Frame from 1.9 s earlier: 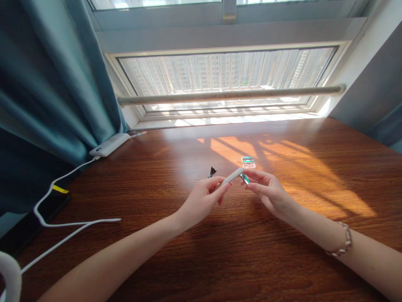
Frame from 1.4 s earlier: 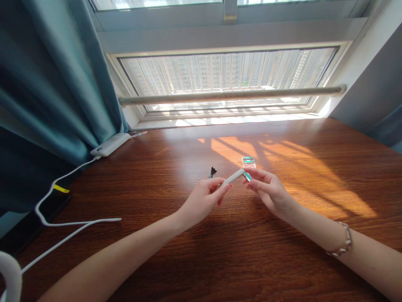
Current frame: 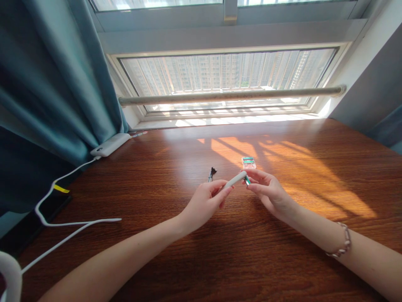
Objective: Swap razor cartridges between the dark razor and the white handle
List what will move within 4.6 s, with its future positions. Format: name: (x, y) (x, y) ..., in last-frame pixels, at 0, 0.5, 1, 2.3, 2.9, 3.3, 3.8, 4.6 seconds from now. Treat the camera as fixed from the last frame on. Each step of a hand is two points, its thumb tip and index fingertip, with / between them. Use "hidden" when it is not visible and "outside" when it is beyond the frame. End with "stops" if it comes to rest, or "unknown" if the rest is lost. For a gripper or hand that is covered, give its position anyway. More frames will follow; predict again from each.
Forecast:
left hand: (232, 189)/(237, 193) (234, 190)/(236, 198) (235, 191)/(237, 200) (232, 187)/(233, 196) (231, 185)/(231, 195) (230, 186)/(228, 198) (233, 194)/(234, 202) (229, 188)/(228, 199)

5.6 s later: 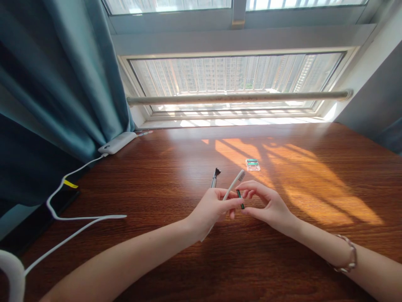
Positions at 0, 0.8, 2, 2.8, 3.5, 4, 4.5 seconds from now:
white toothbrush: (231, 188) (232, 189) (236, 182) (237, 183) (237, 182) (235, 182) (233, 180)
teal and black razor cartridge: (241, 199) (243, 200) (249, 184) stops
left hand: (245, 199)/(243, 207) (247, 206)/(247, 206) (236, 186)/(237, 196) (237, 186)/(234, 200) (236, 185)/(235, 198) (235, 185)/(238, 194) (235, 184)/(237, 193)
right hand: (243, 210)/(239, 190) (246, 206)/(239, 200) (249, 192)/(247, 186) stops

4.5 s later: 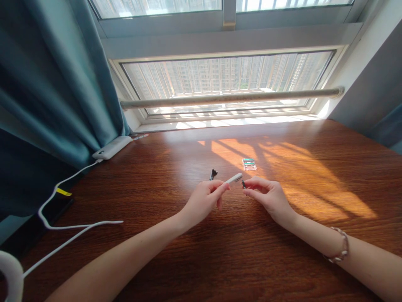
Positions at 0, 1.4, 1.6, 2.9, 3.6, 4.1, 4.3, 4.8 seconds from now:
teal and black razor cartridge: (244, 185) (241, 196) (238, 197) (244, 188) stops
left hand: (230, 185)/(233, 193) (237, 197)/(234, 207) (234, 199)/(232, 208) (231, 186)/(233, 197) (231, 186)/(233, 197) (232, 188)/(233, 199) (231, 187)/(233, 197) (231, 186)/(234, 201)
right hand: (244, 192)/(242, 186) (241, 201)/(238, 194) (239, 203)/(237, 197) (244, 194)/(243, 189) stops

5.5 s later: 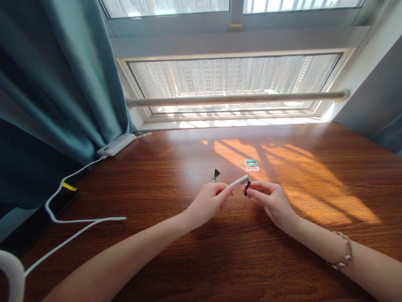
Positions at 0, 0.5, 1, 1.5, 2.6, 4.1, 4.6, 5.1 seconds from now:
teal and black razor cartridge: (247, 188) (248, 186) (253, 179) (246, 188) (246, 188) (239, 196) (238, 197) (253, 181)
left hand: (235, 187)/(236, 200) (236, 190)/(236, 202) (235, 190)/(234, 202) (237, 191)/(237, 203) (237, 190)/(238, 202) (244, 205)/(240, 190) (244, 206)/(237, 193) (238, 192)/(242, 204)
right hand: (248, 192)/(245, 187) (249, 190)/(248, 181) (254, 181)/(254, 176) (248, 192)/(246, 184) (248, 191)/(246, 183) (243, 201)/(236, 188) (241, 210)/(235, 190) (258, 182)/(248, 183)

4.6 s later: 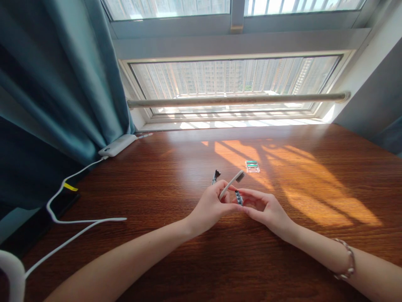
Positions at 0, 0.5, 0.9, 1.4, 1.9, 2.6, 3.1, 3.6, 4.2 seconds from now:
white toothbrush: (229, 185) (240, 187) (239, 186) (239, 186) (240, 187) (237, 186) stops
teal and black razor cartridge: (239, 198) (254, 183) stops
left hand: (245, 207)/(238, 194) (239, 194)/(243, 205) (237, 193)/(241, 202) (237, 191)/(239, 204) (237, 192)/(241, 204) (233, 191)/(238, 200) stops
right hand: (242, 212)/(236, 191) (259, 183)/(249, 185) (260, 183)/(249, 183) (258, 186)/(250, 182) (254, 186)/(247, 183) (252, 189)/(246, 183) (253, 188)/(248, 182) (253, 189)/(248, 181) (254, 187)/(251, 178)

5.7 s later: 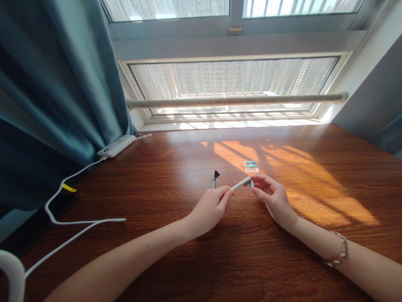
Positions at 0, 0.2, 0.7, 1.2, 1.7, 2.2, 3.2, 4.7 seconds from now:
right hand: (252, 189)/(251, 179) (251, 189)/(252, 179) (253, 187)/(250, 177) (258, 178)/(249, 174) stops

